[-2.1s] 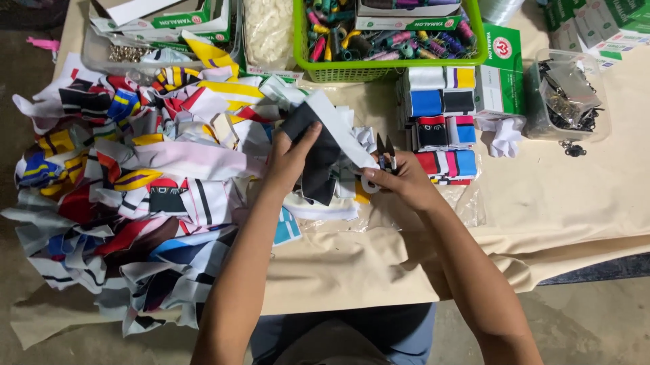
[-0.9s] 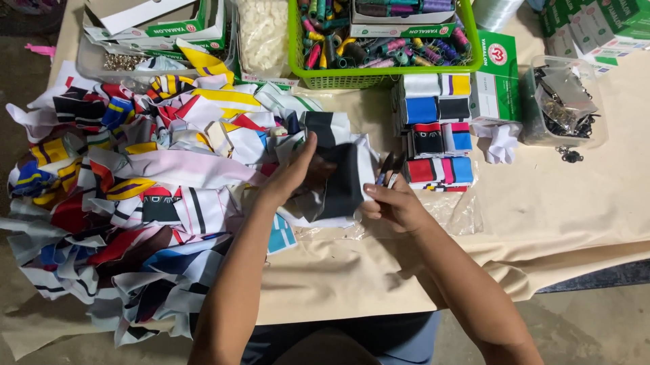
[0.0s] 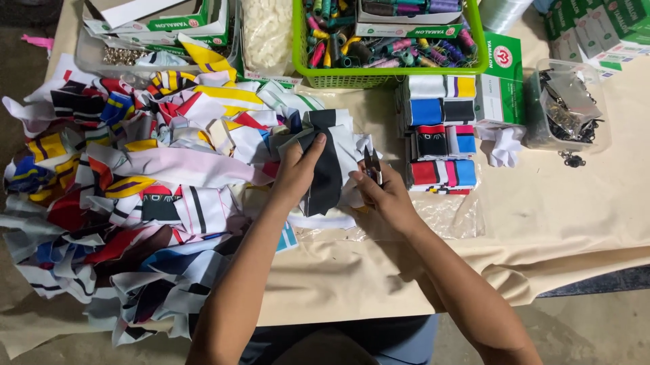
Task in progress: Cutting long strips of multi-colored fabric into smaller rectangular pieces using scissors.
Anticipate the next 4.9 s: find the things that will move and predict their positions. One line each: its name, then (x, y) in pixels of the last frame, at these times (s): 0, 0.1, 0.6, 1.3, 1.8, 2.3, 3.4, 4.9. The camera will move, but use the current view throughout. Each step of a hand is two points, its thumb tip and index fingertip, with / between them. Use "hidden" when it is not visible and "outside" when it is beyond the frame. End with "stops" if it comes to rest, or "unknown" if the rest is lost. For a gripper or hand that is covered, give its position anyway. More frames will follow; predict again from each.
black and white fabric strip: (330, 162) (332, 163) (331, 157) (323, 158) (317, 141) (323, 146) (333, 147) (334, 150)
small black thread snips: (372, 166) (373, 166) (387, 160) (372, 164) (352, 168) (353, 168) (356, 173) (359, 175)
left hand: (324, 135)/(324, 149) (324, 135)/(324, 153) (361, 160)/(348, 152) (319, 139)/(314, 140) (333, 150)/(321, 135) (338, 155)/(324, 147) (346, 156)/(334, 151) (354, 155)/(344, 148)
right hand: (355, 173)/(354, 178) (359, 172)/(357, 173) (360, 169)/(362, 168) (362, 167)/(362, 154) (358, 163)/(347, 193) (360, 160)/(356, 196) (364, 166)/(353, 189) (363, 165)/(359, 194)

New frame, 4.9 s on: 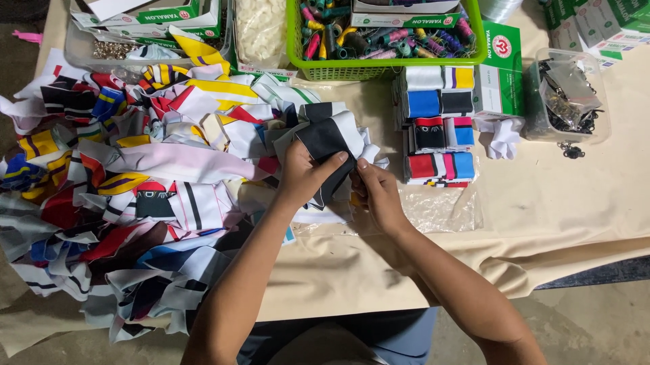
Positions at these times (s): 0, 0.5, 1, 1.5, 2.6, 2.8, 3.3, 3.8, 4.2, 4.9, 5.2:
left hand: (351, 149)/(340, 142) (346, 149)/(337, 142) (350, 149)/(339, 143) (347, 149)/(339, 139) (353, 149)/(346, 148) (353, 149)/(345, 149) (356, 151)/(351, 151) (356, 154)/(349, 149) (354, 157)/(349, 146) (356, 161)/(353, 146) (358, 163)/(355, 146)

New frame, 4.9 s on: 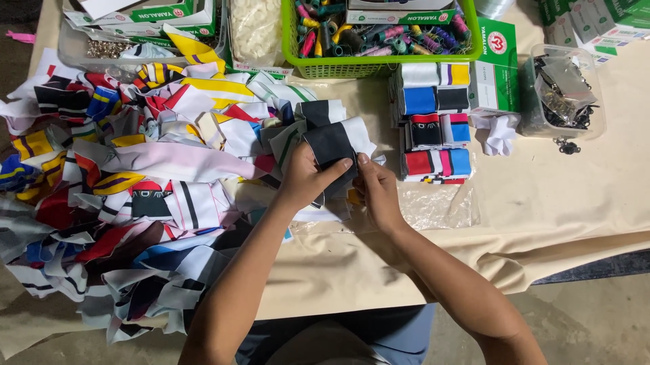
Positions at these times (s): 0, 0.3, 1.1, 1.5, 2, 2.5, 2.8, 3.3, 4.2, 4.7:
black and white fabric strip: (336, 145) (338, 147) (332, 152) (310, 139) (212, 76) (289, 127) (294, 133) (294, 128) (307, 132) (300, 124)
small black thread snips: (359, 163) (362, 164) (391, 154) (369, 164) (424, 133) (349, 135) (362, 140) (357, 141) (384, 133) (364, 148)
left hand: (352, 159)/(349, 143) (354, 161)/(351, 143) (349, 175)/(347, 153) (291, 114)/(298, 122) (123, 17)/(155, 63) (334, 144)/(335, 152) (332, 160)/(344, 163) (338, 158)/(339, 154) (340, 127)/(335, 133) (340, 143)/(338, 144)
right hand: (361, 154)/(361, 186) (366, 153)/(361, 183) (373, 151)/(373, 141) (339, 173)/(351, 191) (392, 144)/(387, 146) (321, 151)/(331, 150) (341, 151)/(351, 163) (340, 148)/(351, 164) (359, 143)/(365, 153) (341, 154)/(347, 160)

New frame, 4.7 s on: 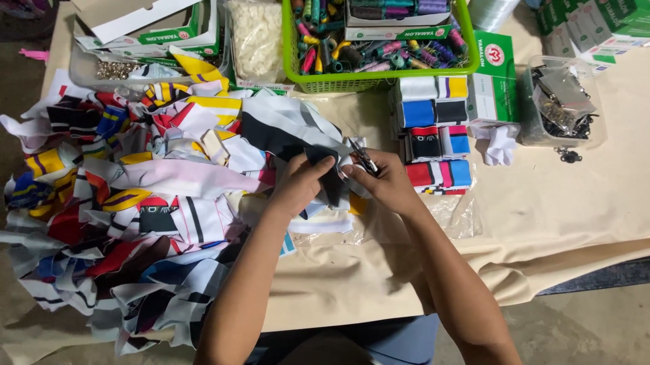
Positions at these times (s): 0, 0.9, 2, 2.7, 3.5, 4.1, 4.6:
small black thread snips: (363, 159) (341, 163) (344, 164) stops
left hand: (340, 155)/(337, 155) (325, 152)/(314, 139) (333, 156)/(324, 147) (338, 157)/(328, 150) (340, 164)/(332, 156) (341, 163)/(336, 158) (342, 167)/(337, 160)
right hand: (340, 165)/(346, 171) (349, 154)/(339, 180) (349, 158)/(340, 185) (350, 156)/(342, 184) (352, 157)/(340, 182) stops

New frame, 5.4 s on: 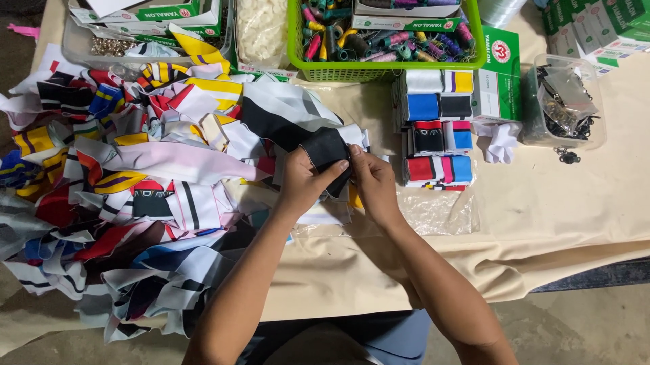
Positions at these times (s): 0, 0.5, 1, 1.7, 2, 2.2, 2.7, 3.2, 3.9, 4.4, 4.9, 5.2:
black and white fabric strip: (308, 134) (304, 133) (315, 141) (333, 151) (327, 147) (335, 152) (326, 144) (332, 146) (314, 145) (342, 149) (336, 151) (335, 155)
small black thread snips: (351, 157) (357, 157) (376, 149) (383, 156) (387, 151) (377, 149) (374, 153) (380, 159) (374, 150) (388, 143) (377, 143) (378, 143)
left hand: (349, 159)/(344, 151) (341, 157)/(334, 146) (348, 184)/(344, 151) (328, 144)/(334, 162) (293, 126)/(301, 125) (288, 129)/(295, 133) (343, 148)/(324, 185) (337, 150)/(334, 173) (296, 147)/(293, 161) (356, 173)/(334, 190) (359, 158)/(349, 165) (354, 160)/(346, 171)
right hand: (357, 146)/(347, 174) (365, 143)/(349, 176) (353, 153)/(355, 158) (358, 155)/(356, 164) (370, 140)/(369, 145) (362, 148)/(359, 159) (364, 153)/(356, 152) (365, 158)/(354, 155) (346, 158)/(346, 153) (364, 143)/(375, 163) (353, 146)/(358, 154) (352, 148)/(359, 162)

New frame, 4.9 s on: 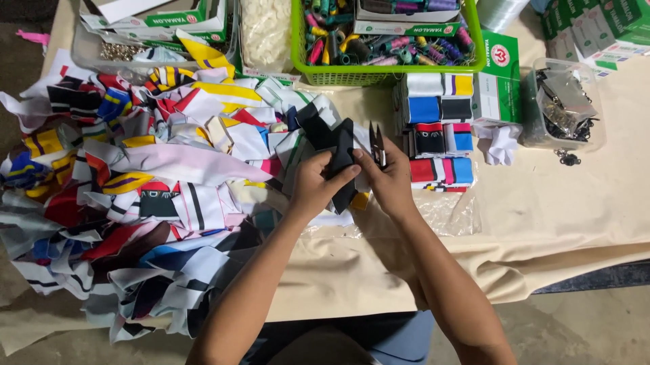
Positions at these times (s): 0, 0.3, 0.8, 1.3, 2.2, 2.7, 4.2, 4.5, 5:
black and white fabric strip: (338, 154) (337, 158) (319, 156) (320, 156) (318, 154) stops
small black thread snips: (378, 146) (379, 146) (360, 157) (369, 149) (338, 164) stops
left hand: (360, 161)/(350, 168) (356, 163)/(348, 173) (319, 141)/(311, 155) (327, 137)/(324, 151) (322, 144)/(319, 139) (339, 159)/(335, 150) (337, 156)/(334, 154) stops
right hand: (355, 149)/(360, 156) (353, 151)/(361, 164) (344, 164)/(346, 169) (347, 157)/(349, 165) (346, 155)/(336, 183) (351, 154)/(341, 182) stops

